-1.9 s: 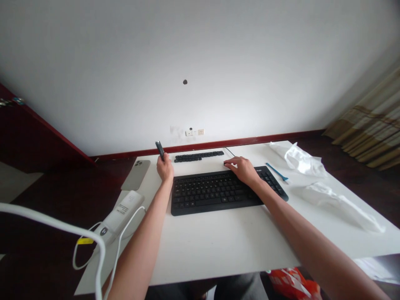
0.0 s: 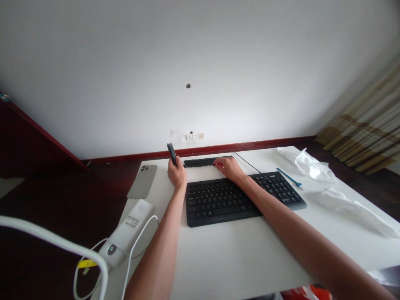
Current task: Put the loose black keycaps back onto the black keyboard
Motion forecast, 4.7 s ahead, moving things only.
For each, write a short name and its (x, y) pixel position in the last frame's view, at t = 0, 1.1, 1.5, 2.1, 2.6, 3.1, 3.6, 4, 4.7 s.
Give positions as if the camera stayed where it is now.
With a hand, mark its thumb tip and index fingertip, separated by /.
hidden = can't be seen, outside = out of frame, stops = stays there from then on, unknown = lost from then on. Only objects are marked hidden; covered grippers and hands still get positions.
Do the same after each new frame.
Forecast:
black keycap puller: (173, 153) (173, 153) (173, 153) (183, 151) (228, 164) (262, 157) (260, 161) (251, 163) (248, 167)
left hand: (177, 157)/(179, 159) (177, 157)/(178, 157) (178, 157)/(179, 158) (186, 157)/(184, 158) (228, 170)/(223, 166) (228, 173)/(225, 169) (232, 187)/(237, 189) (233, 188)/(237, 190) (234, 193)/(238, 191)
right hand: (218, 165)/(214, 165) (219, 166)/(215, 168) (219, 166)/(216, 167) (225, 164)/(222, 165) (239, 182)/(228, 169) (258, 156)/(252, 159) (260, 156)/(253, 163) (252, 161)/(246, 158) (249, 164)/(246, 164)

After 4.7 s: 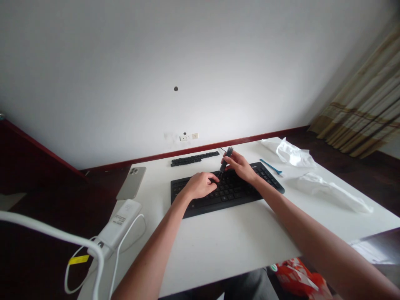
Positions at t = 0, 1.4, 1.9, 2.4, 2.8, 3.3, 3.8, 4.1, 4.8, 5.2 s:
black keycap puller: (226, 160) (224, 162) (222, 163) (227, 164) (227, 163) (230, 162) (229, 157) (214, 164) (162, 156) (164, 156)
black keycap: hidden hidden hidden hidden hidden hidden hidden hidden (218, 182) (230, 162)
left hand: (214, 185)/(219, 184) (213, 181)/(215, 182) (215, 183)/(216, 184) (218, 184)/(216, 185) (222, 182)/(221, 182) (223, 183)/(221, 183) (220, 177)/(218, 161) (212, 170)/(211, 162) (168, 157)/(169, 159) (169, 157)/(170, 158)
right hand: (224, 157)/(225, 158) (223, 162)/(221, 164) (220, 169)/(218, 169) (225, 168)/(222, 169) (228, 167)/(222, 167) (231, 163)/(224, 164) (228, 157)/(224, 157) (218, 175)/(215, 169) (219, 185)/(219, 183) (230, 163)/(229, 162)

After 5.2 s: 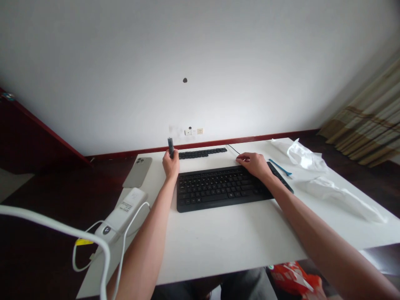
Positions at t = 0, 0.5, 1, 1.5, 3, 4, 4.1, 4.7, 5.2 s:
black keycap puller: (171, 148) (171, 148) (171, 148) (172, 148) (172, 148) (173, 148) (173, 149) (206, 152) (242, 149)
black keycap: (238, 159) (222, 160) (212, 158) (212, 157) (212, 155) (209, 155) (209, 154) hidden hidden
left hand: (176, 150)/(177, 150) (176, 150)/(177, 151) (176, 149)/(177, 150) (177, 150)/(178, 151) (177, 150)/(178, 151) (177, 150)/(178, 151) (178, 150)/(178, 151) (203, 158)/(203, 154) (222, 169)/(220, 157)
right hand: (238, 160)/(237, 159) (223, 160)/(221, 160) (213, 159)/(211, 153) (213, 159)/(213, 160) (214, 157)/(213, 157) (212, 158)/(209, 157) (212, 159)/(209, 158) (218, 169)/(213, 161) (240, 147)/(236, 150)

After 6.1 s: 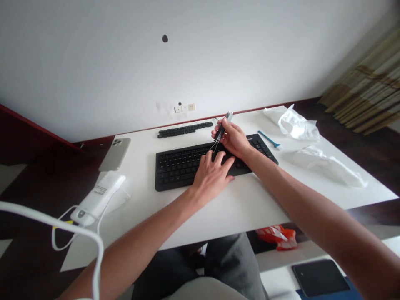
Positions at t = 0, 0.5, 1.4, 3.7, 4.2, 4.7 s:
black keycap puller: (223, 128) (225, 125) (205, 135) (201, 134) stops
left hand: (232, 177)/(233, 160) (232, 166)/(228, 150) (199, 142)/(202, 132) (198, 138)/(199, 135) (197, 139)/(199, 136) (196, 141)/(198, 131)
right hand: (224, 119)/(220, 125) (227, 114)/(221, 124) (313, 281)/(319, 289) (307, 282)/outside unknown

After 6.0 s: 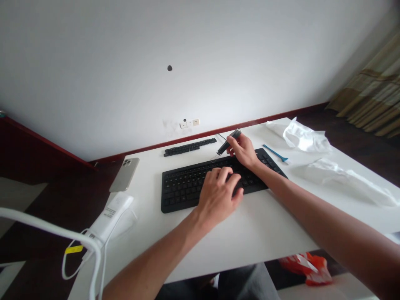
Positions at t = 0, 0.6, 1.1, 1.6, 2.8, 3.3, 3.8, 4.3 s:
black keycap puller: (229, 142) (226, 145) (227, 145) (228, 145) (226, 147) (224, 147) (221, 149) (224, 151)
left hand: (239, 187)/(238, 177) (241, 195)/(241, 176) (240, 196)/(242, 178) (240, 196)/(240, 176) (233, 195)/(220, 171) (208, 166)/(210, 165) (210, 171)/(214, 172) (211, 173)/(214, 174)
right hand: (227, 135)/(230, 142) (224, 139)/(225, 144) (225, 138)/(226, 144) (225, 139)/(227, 145) (223, 140)/(226, 146) (221, 142)/(223, 149) (217, 150)/(217, 157) (219, 156)/(220, 163)

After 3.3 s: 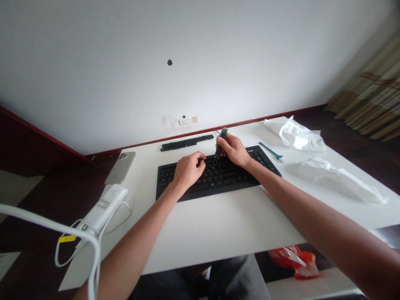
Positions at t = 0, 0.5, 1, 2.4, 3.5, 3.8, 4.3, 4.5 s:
black keycap puller: (221, 142) (217, 144) (220, 146) (228, 144) (214, 151) (193, 141) (143, 142) (143, 143)
black keycap: hidden hidden hidden hidden hidden hidden (211, 160) (214, 150)
left hand: (204, 162)/(206, 160) (205, 167)/(210, 168) (206, 169)/(210, 169) (216, 168)/(215, 168) (215, 163)/(210, 145) (192, 148)/(192, 144) (150, 146)/(152, 146) (150, 148)/(152, 149)
right hand: (217, 138)/(219, 145) (212, 145)/(213, 152) (214, 151)/(215, 158) (217, 140)/(230, 148) (220, 135)/(210, 146) (209, 170)/(207, 161) (210, 162)/(211, 160) (215, 152)/(214, 150)

